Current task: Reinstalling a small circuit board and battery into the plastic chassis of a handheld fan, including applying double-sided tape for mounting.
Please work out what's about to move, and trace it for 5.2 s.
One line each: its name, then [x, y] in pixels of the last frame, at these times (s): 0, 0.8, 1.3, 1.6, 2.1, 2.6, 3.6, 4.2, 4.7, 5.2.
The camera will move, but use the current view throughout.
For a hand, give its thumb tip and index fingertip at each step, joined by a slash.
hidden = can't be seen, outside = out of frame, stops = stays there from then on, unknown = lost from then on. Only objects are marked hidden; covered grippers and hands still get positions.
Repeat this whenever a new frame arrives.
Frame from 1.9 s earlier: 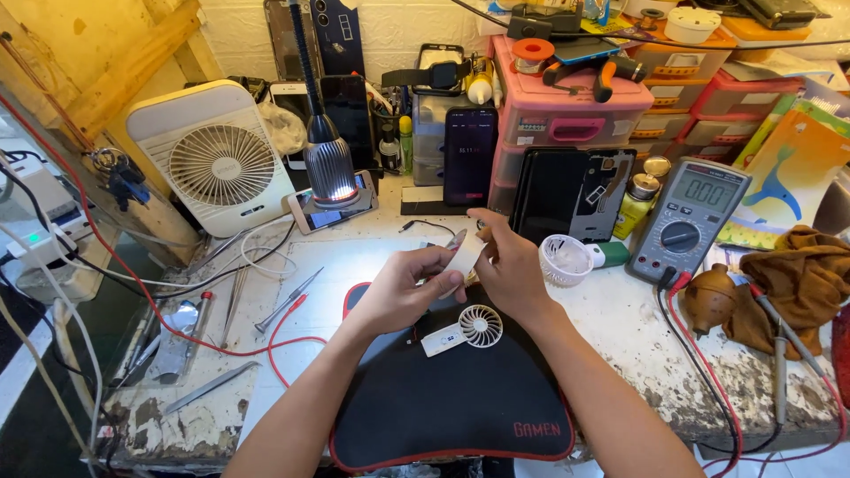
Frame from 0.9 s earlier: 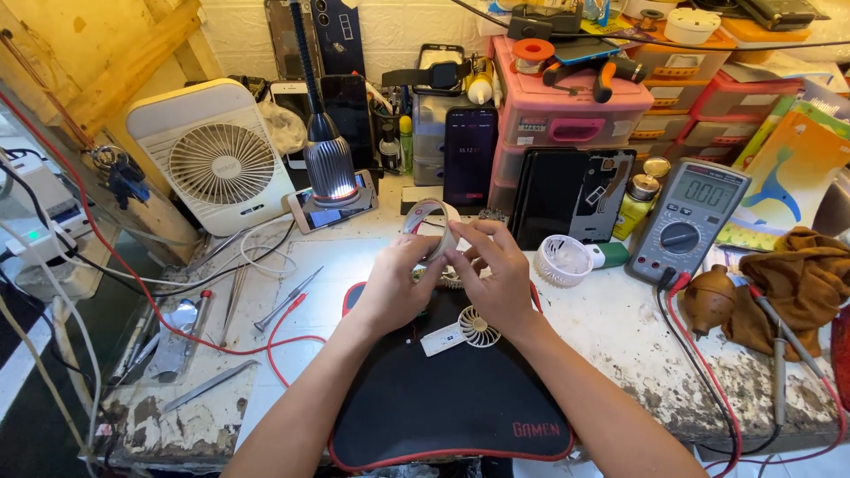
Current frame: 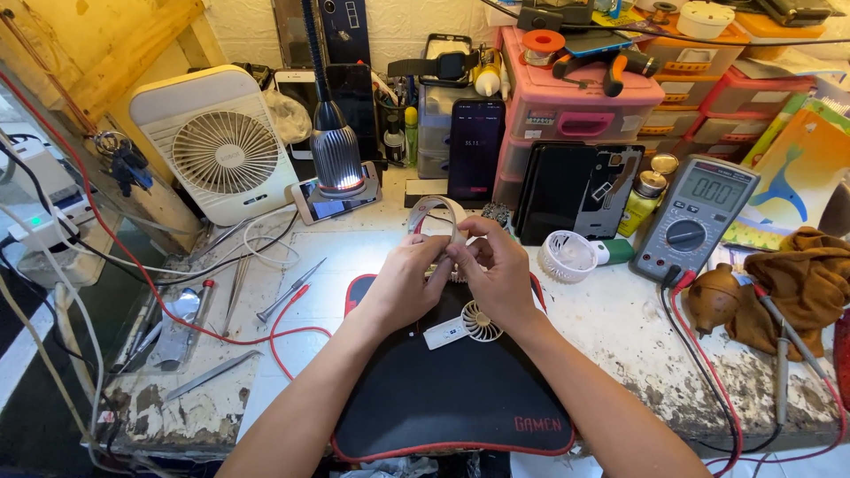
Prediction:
roll of white double-sided tape: [436, 224] [449, 222] [450, 225] [448, 224] [456, 233] [450, 235] [440, 234] [437, 234] [435, 236] [431, 238]
right hand: [454, 245]/[462, 227] [460, 248]/[479, 200] [461, 245]/[476, 200] [465, 245]/[480, 202] [478, 230]/[480, 206] [458, 244]/[462, 221] [452, 252]/[465, 233] [452, 249]/[463, 233] [451, 248]/[461, 237] [464, 239]/[458, 234]

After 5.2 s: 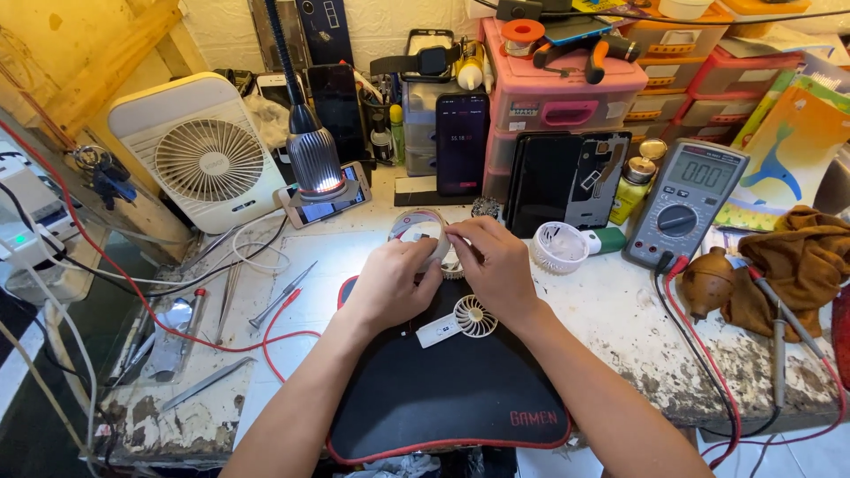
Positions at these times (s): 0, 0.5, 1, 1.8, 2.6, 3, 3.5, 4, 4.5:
roll of white double-sided tape: [420, 235] [420, 235] [424, 236] [423, 245] [410, 232] [405, 231] [397, 225] [399, 228] [395, 222]
left hand: [437, 262]/[441, 252] [437, 263]/[444, 250] [433, 257]/[442, 249] [430, 255]/[437, 248] [421, 240]/[424, 241] [420, 234]/[414, 244] [424, 230]/[410, 247] [423, 231]/[409, 250] [420, 225]/[406, 244]
right hand: [453, 234]/[446, 229] [457, 234]/[451, 235] [455, 239]/[453, 243] [456, 240]/[458, 238] [447, 248]/[455, 245] [447, 241]/[455, 237] [445, 241]/[457, 215] [448, 243]/[448, 234] [435, 247]/[432, 246]

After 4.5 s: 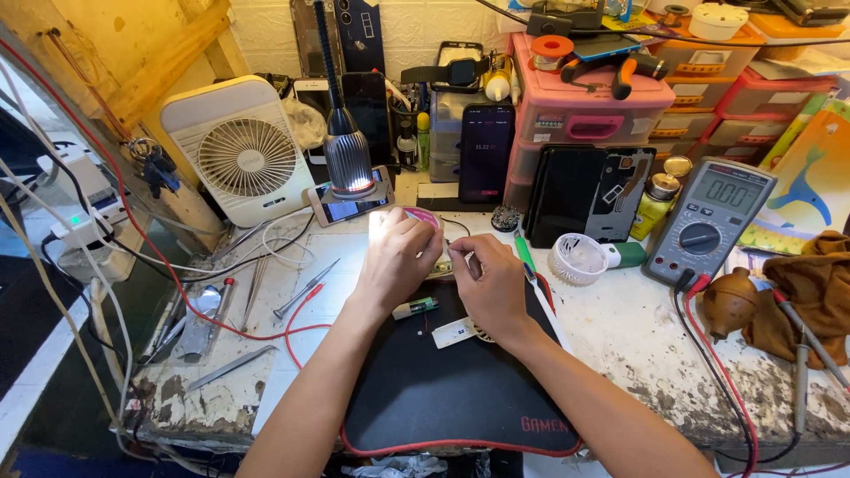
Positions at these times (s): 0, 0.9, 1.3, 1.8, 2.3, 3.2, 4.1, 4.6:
roll of white double-sided tape: [417, 226] [371, 211] [366, 228] [359, 251] stops
green and white cylindrical battery: [414, 308] [414, 308] [414, 308] [425, 302] [431, 256] [437, 250] [440, 254] [455, 252]
left hand: [441, 230]/[426, 248] [401, 211]/[392, 225] [387, 251]/[374, 256] [435, 319]/[418, 304] [439, 269]/[443, 244] [447, 262]/[446, 244] [445, 261]/[447, 249] [458, 261]/[458, 245]
right hand: [454, 252]/[451, 251] [446, 254]/[445, 250] [469, 238]/[470, 233] [469, 237]/[472, 235] [463, 236]/[471, 237] [449, 245]/[463, 243] [446, 250]/[484, 219] [466, 247]/[462, 215]

